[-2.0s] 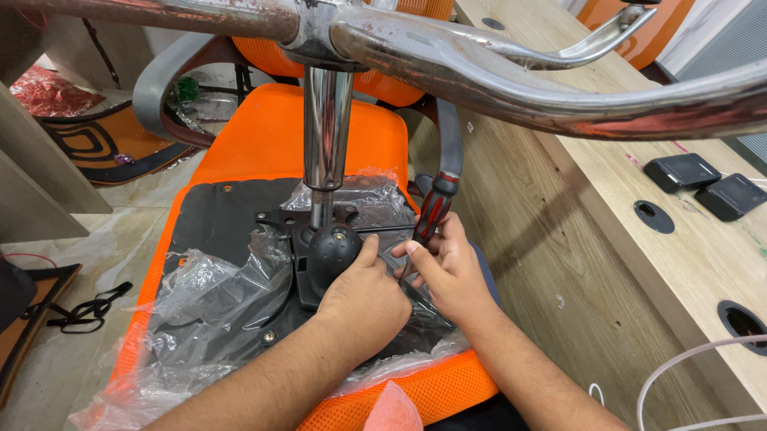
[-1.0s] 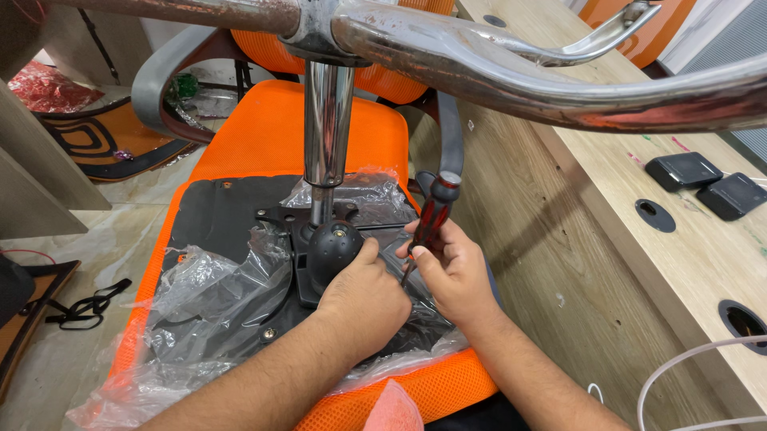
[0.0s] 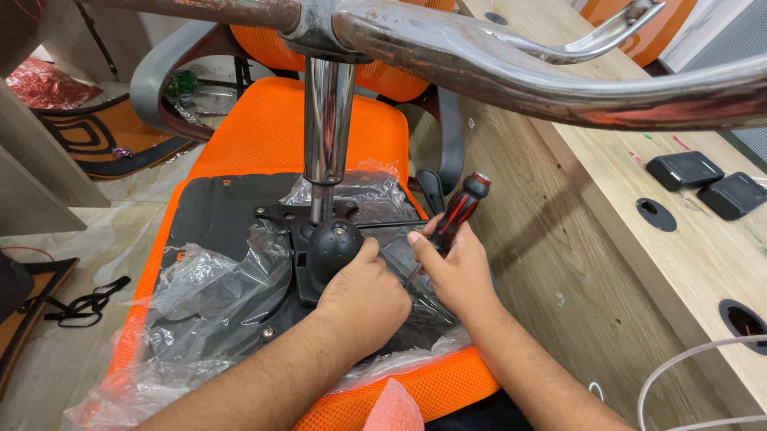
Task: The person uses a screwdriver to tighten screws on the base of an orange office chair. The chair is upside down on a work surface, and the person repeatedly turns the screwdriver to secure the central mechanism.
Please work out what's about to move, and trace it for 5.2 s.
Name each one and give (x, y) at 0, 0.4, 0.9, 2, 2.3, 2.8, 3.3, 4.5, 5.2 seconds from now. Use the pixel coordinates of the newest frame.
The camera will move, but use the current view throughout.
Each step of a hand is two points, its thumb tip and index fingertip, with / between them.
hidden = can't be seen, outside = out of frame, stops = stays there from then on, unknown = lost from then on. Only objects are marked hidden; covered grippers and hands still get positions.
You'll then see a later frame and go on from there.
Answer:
red and black screwdriver: (451, 220) (440, 221) (431, 217) (444, 218) (431, 220) (430, 217) (430, 216) (405, 214) (418, 215)
right hand: (413, 238)/(428, 234) (404, 245)/(421, 236) (410, 248)/(415, 231) (431, 241)/(419, 224) (404, 251)/(414, 223) (411, 245)/(417, 217) (412, 238)/(421, 219) (419, 213)/(397, 210) (439, 205)/(411, 210)

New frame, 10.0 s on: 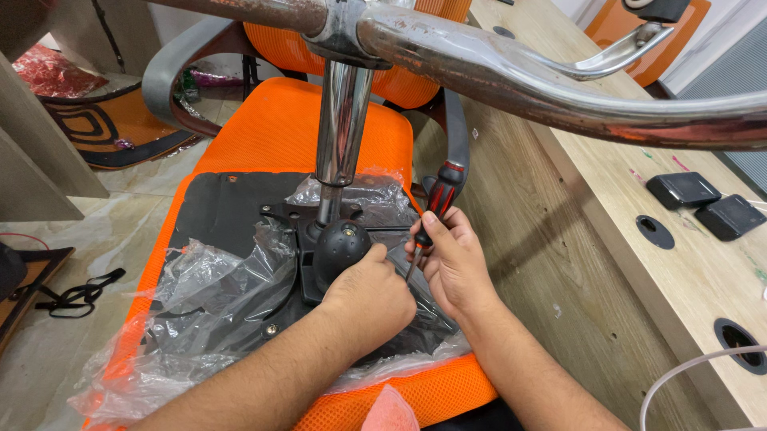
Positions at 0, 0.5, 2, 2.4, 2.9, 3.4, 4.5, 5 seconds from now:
red and black screwdriver: (434, 217) (430, 213) (423, 214) (422, 214) (428, 214) (424, 215) (424, 212) (415, 210)
right hand: (432, 211)/(428, 212) (443, 210)/(430, 214) (443, 208)/(410, 205) (442, 206)/(413, 214) (451, 202)/(412, 218) (440, 209)/(414, 215) (415, 222)/(423, 217) (415, 218)/(413, 217)

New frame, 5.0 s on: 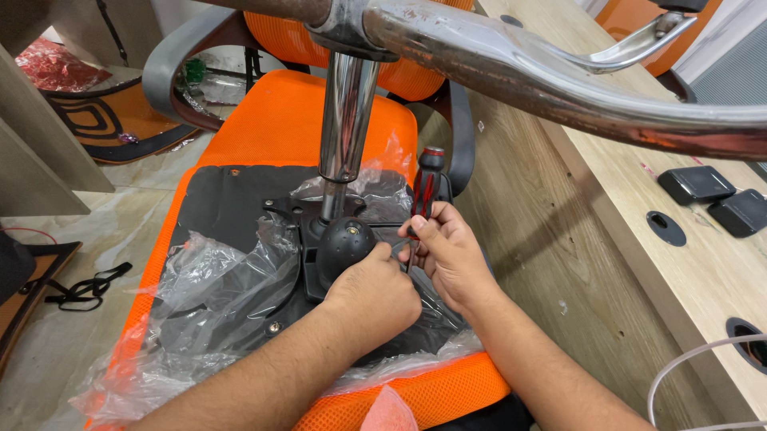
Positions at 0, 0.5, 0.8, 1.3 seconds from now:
right hand: (421, 215)/(418, 213) (404, 225)/(394, 208) (424, 217)/(403, 215) (412, 222)/(414, 214)

